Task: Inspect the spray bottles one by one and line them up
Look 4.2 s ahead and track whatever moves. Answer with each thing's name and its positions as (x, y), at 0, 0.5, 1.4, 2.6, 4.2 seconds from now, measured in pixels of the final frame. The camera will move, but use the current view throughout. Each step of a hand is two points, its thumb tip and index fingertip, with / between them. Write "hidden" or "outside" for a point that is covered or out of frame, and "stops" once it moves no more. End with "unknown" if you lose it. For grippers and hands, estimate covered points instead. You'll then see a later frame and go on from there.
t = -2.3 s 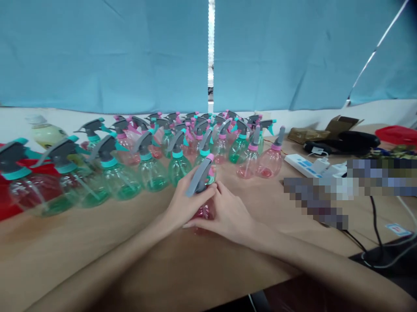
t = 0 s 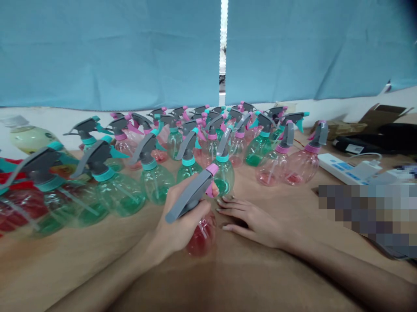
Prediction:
left hand: (207, 202)/(213, 197) (207, 198)/(211, 193) (209, 194)/(217, 183) (209, 194)/(213, 188) (208, 195)/(212, 194)

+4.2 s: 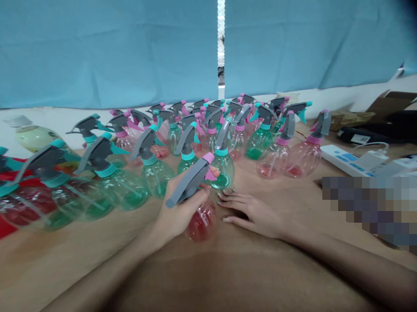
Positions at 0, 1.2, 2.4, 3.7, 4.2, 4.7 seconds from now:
left hand: (206, 187)/(210, 187) (207, 188)/(208, 186) (207, 189)/(208, 188) (208, 185)/(206, 182) (207, 185)/(206, 182) (207, 186)/(209, 179)

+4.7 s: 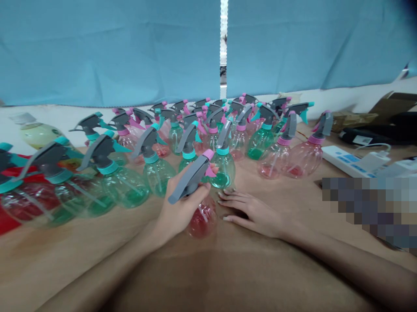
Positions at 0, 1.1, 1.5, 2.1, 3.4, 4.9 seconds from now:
pink spray bottle with grey trigger head: (199, 204) (198, 205) (199, 204) (200, 203) (199, 202) (257, 197)
left hand: (208, 184)/(210, 177) (205, 186)/(203, 189) unknown
right hand: (227, 222)/(217, 204) (227, 221)/(217, 203) (226, 221)/(218, 204) (227, 222)/(217, 204) (227, 222)/(216, 204) (245, 223)/(247, 183)

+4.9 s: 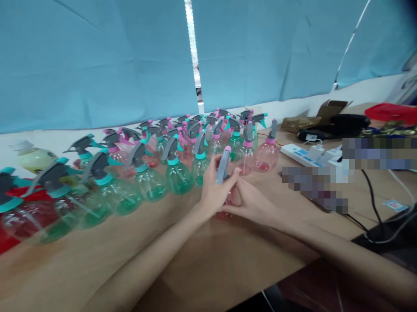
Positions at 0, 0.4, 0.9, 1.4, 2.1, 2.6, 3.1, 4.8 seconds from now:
pink spray bottle with grey trigger head: (227, 188) (235, 169) (225, 159) stops
pink spray bottle with grey trigger head: (246, 153) (246, 153) (246, 153) (246, 153) (245, 150) (251, 156) (248, 191) (174, 203)
left hand: (236, 169)/(228, 160) (243, 173)/(232, 152) (225, 210)/(223, 189) (228, 206)/(226, 186) (236, 206)/(237, 190) (237, 205)/(239, 192) (241, 199)/(231, 175) (179, 186)/(184, 181)
right hand: (219, 209)/(219, 179) (233, 178)/(233, 165) (221, 167)/(227, 155) (240, 165)/(241, 154) (240, 153)/(248, 143) (247, 161)/(254, 151) (240, 202)/(247, 187) (206, 221)/(199, 204)

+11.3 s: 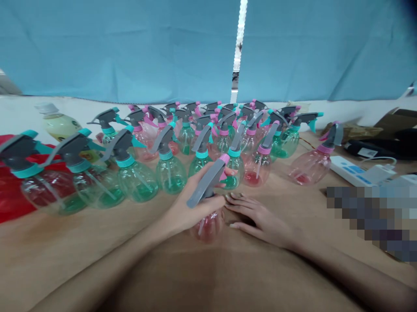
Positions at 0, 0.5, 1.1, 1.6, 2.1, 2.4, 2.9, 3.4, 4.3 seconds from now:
left hand: (223, 196)/(233, 170) (221, 195)/(236, 176) (218, 195)/(230, 187) (219, 196)/(231, 177) (218, 194)/(233, 177) (218, 196)/(231, 175) (221, 196)/(232, 174) (221, 195)/(233, 175) (214, 193)/(229, 180)

